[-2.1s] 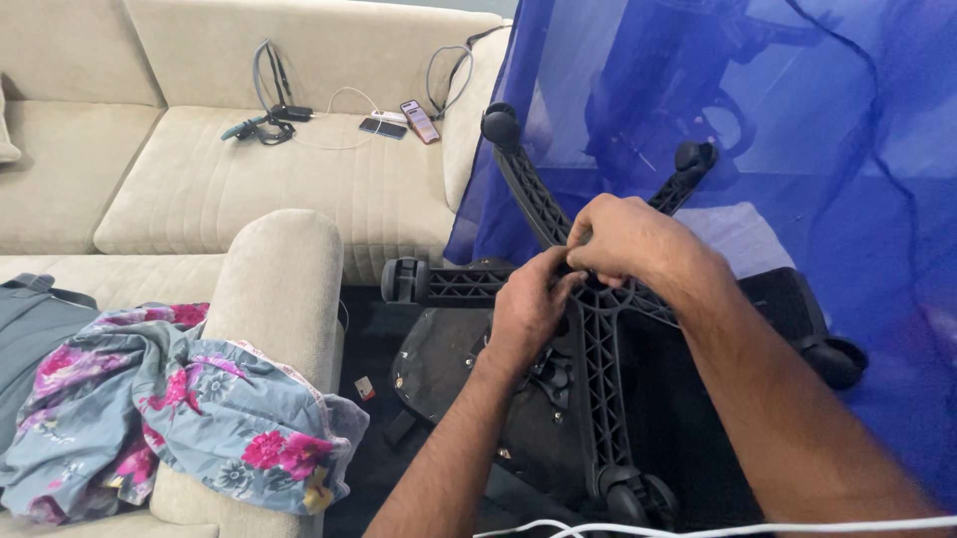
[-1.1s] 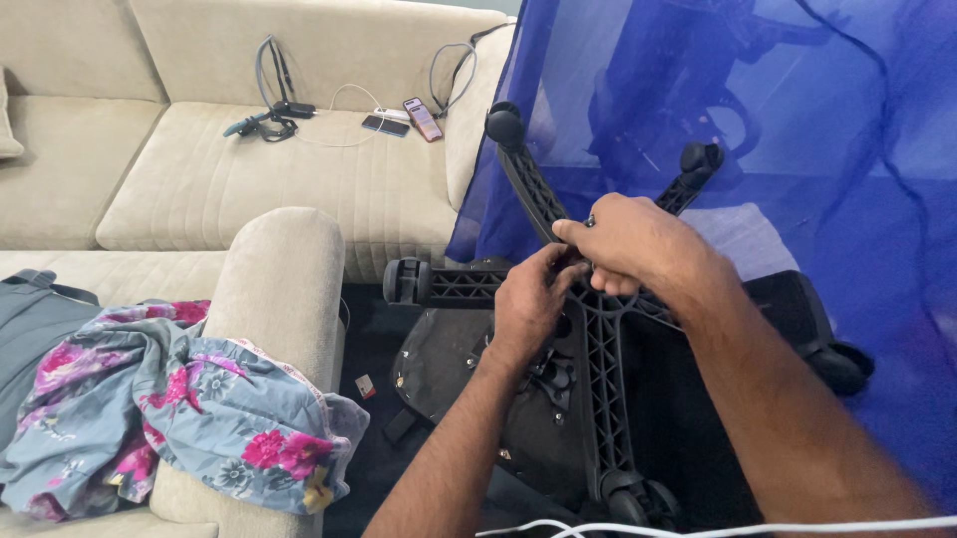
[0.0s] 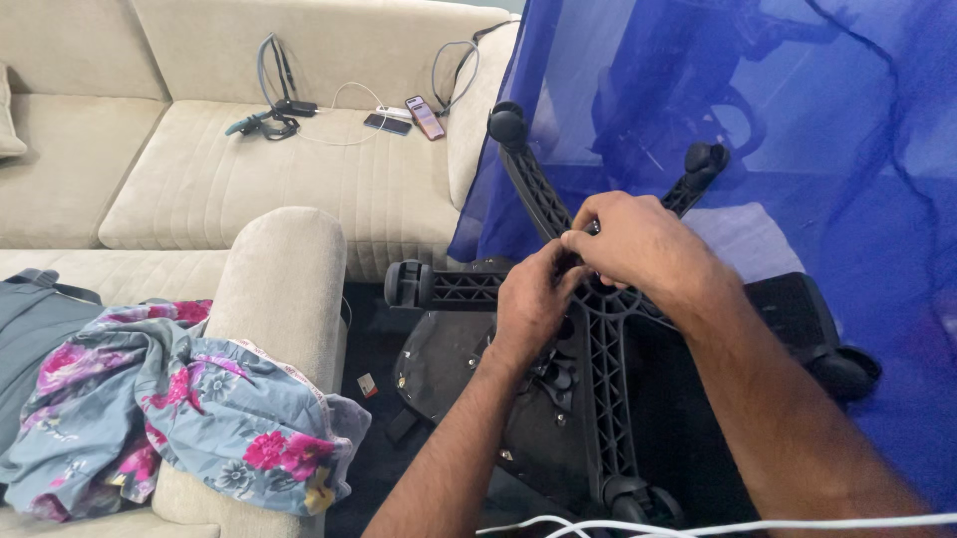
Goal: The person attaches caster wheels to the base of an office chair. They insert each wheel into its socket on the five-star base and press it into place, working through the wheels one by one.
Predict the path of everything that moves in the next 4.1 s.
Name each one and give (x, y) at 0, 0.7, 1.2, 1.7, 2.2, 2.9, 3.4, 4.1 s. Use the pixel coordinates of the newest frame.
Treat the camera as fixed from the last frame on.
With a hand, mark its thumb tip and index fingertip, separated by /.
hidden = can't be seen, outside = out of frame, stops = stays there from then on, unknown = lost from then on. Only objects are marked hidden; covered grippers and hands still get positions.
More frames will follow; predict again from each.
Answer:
black-handled screwdriver: (580, 248) (581, 251) (583, 255) (580, 252) (581, 254) (583, 251) (580, 260) (665, 225)
black five-star office chair base with casters: (601, 290) (599, 289) (598, 287) (599, 287) (600, 289) (598, 287) (594, 289) (594, 265)
left hand: (587, 273)/(575, 253) (590, 274)/(581, 252) (591, 279)/(580, 258) (594, 277)/(581, 253) (592, 277)/(580, 256) (592, 274)/(578, 252) (584, 284)/(569, 266) (562, 335)/(601, 369)
right hand: (576, 241)/(589, 242) (586, 243)/(608, 264) (584, 248)/(610, 268) (592, 266)/(590, 244) (596, 271)/(593, 262) (588, 263)/(585, 241) (580, 257)/(590, 256) (687, 172)/(709, 229)

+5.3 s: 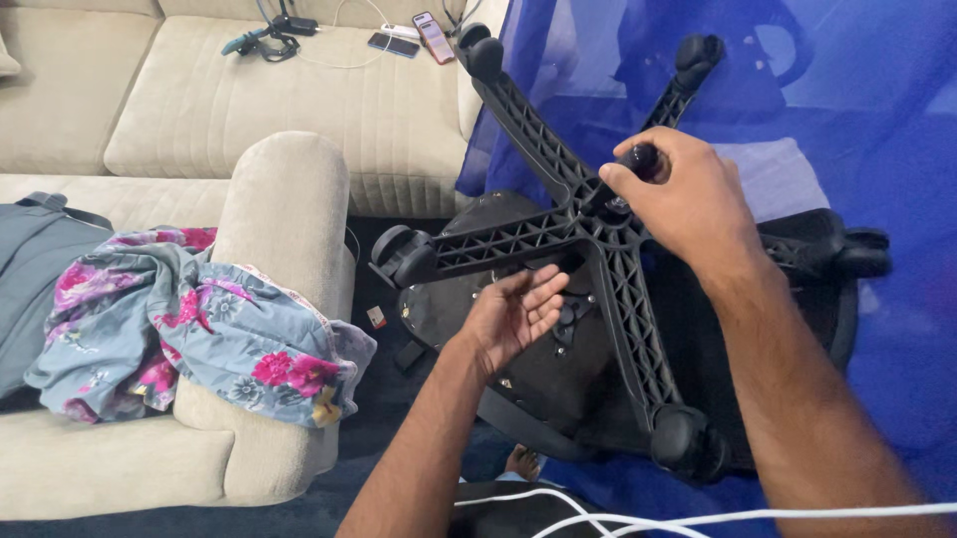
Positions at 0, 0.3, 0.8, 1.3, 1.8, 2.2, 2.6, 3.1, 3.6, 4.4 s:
black-handled screwdriver: (616, 179) (607, 201) (608, 201) (606, 208) stops
left hand: (525, 271)/(558, 268) (558, 211)/(603, 234) (580, 203)/(607, 226) (581, 204)/(609, 226) (585, 204)/(611, 223) (584, 206)/(614, 229) (581, 212)/(616, 225) (569, 212)/(603, 225) (572, 213)/(604, 220) (578, 209)/(605, 223)
right hand: (604, 168)/(623, 148) (617, 213)/(585, 173) (606, 201)/(605, 181) (612, 213)/(600, 183) (616, 217)/(596, 194) (636, 221)/(620, 189) (626, 194)/(636, 200) (619, 203)/(633, 213) (616, 199)/(629, 193) (622, 209)/(604, 191)

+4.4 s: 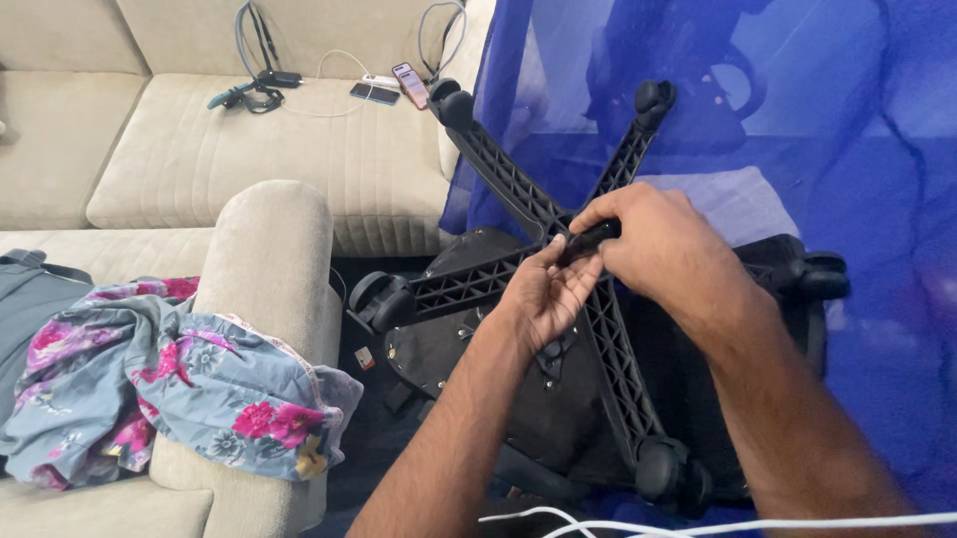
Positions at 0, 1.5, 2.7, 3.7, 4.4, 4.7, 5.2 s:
right hand: (591, 237)/(575, 220) (593, 246)/(579, 226) (583, 239)/(581, 215) (590, 236)/(576, 216) (579, 233)/(594, 217) (574, 242)/(585, 217) (573, 241)/(579, 225)

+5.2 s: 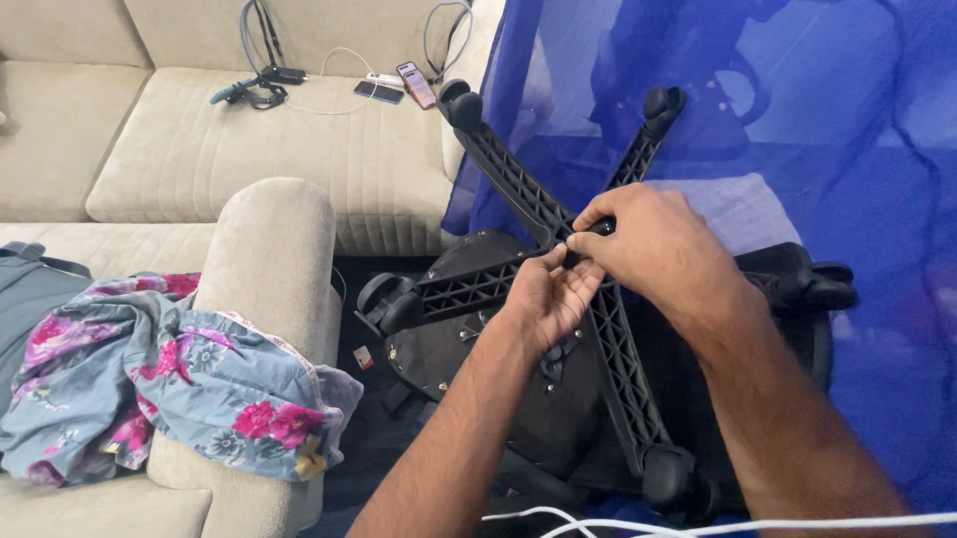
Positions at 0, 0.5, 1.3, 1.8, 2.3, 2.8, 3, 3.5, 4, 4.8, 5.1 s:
black-handled screwdriver: (586, 239) (580, 243) (635, 206) (601, 210) (549, 199) (508, 221) (502, 216) (493, 198) (481, 183) (467, 166) (458, 169)
black five-star office chair base with casters: (589, 254) (591, 254) (586, 235) (592, 239) (584, 241) (582, 252) (582, 252) (582, 252) (591, 243) stops
left hand: (558, 244)/(583, 249) (555, 247)/(584, 256) (572, 324)/(624, 363) (435, 293)/(484, 274) (406, 265)/(445, 248) (463, 242)/(492, 246) (469, 216)/(503, 229) (467, 206)/(490, 210) (458, 198)/(489, 191) (449, 197)/(468, 224) (472, 194)/(452, 158)
right hand: (580, 243)/(586, 227) (588, 252)/(585, 227) (650, 174)/(662, 197) (613, 178)/(623, 193) (565, 189)/(569, 177) (513, 215)/(526, 191) (501, 218)/(506, 195) (494, 203)/(503, 158) (470, 164)/(478, 129) (466, 146)/(472, 108) (462, 147)/(468, 124)

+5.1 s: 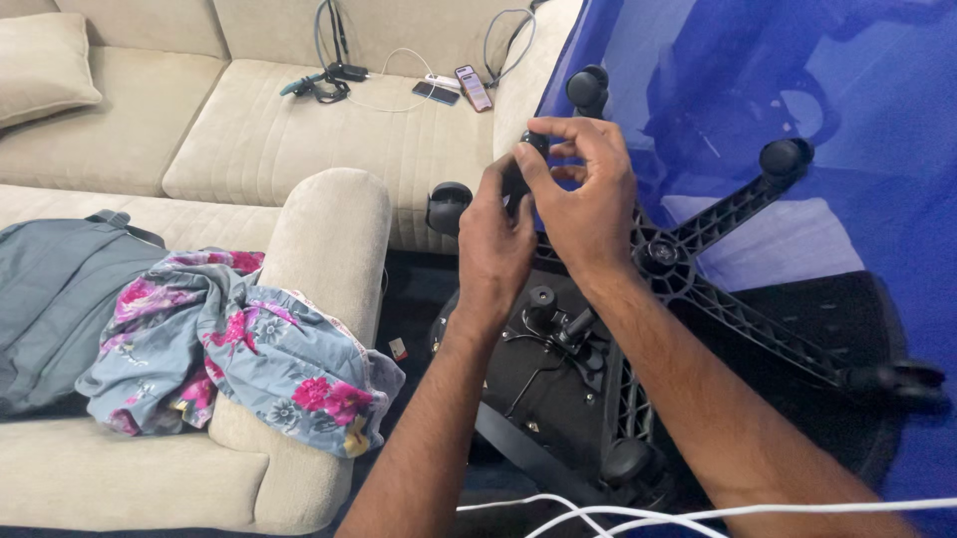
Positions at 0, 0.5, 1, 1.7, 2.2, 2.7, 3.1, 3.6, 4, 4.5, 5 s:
left hand: (529, 198)/(512, 162) (544, 180)/(525, 139) (545, 180)/(529, 130) (548, 184)/(523, 137) (545, 187)/(527, 138) (544, 193)/(525, 135) (553, 187)/(528, 136) (545, 184)/(523, 142) (542, 178)/(521, 129) (546, 178)/(524, 131) (548, 187)/(527, 139)
right hand: (527, 152)/(535, 130) (521, 159)/(535, 126) (532, 162)/(543, 132) (527, 159)/(541, 137) (536, 162)/(548, 129) (533, 158)/(546, 141) (532, 167)/(545, 142) (526, 164)/(536, 139) (531, 158)/(532, 129) (533, 157)/(536, 127) (545, 166)/(539, 134)

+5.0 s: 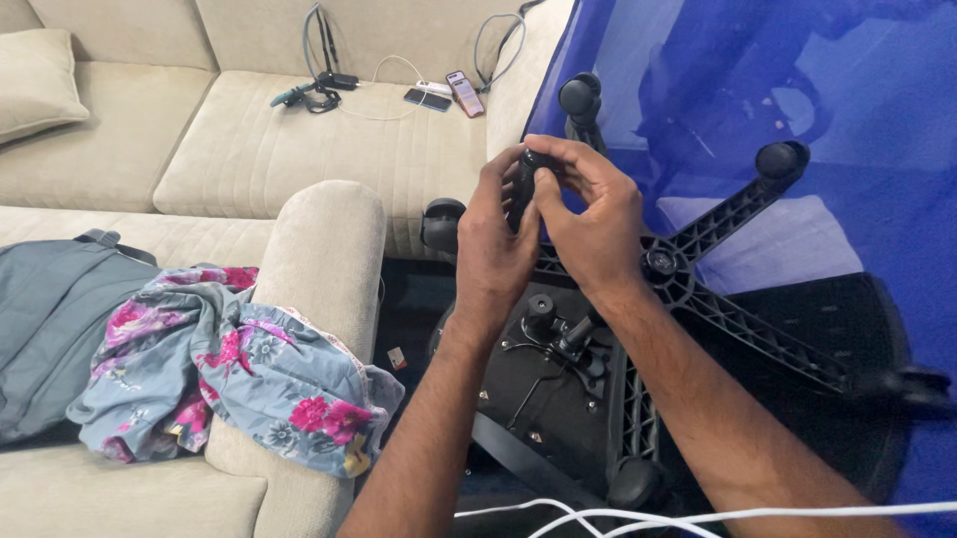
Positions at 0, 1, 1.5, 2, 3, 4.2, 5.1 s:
black-handled screwdriver: (525, 182) (533, 186) (540, 180) (547, 185) (543, 195) (543, 190) (644, 204)
black five-star office chair base with casters: (656, 263) (656, 262) (659, 263) (662, 264) (655, 265) (659, 266) (634, 272)
left hand: (541, 195)/(519, 147) (550, 196)/(528, 149) (537, 216)/(532, 161) (539, 225)/(530, 194) (544, 221)/(527, 196) (542, 222)/(533, 187) (619, 259)/(609, 222)
right hand: (537, 175)/(530, 142) (526, 186)/(542, 145) (537, 178)/(551, 141) (539, 179)/(551, 149) (534, 188)/(558, 158) (549, 194)/(564, 148) (640, 209)/(684, 153)

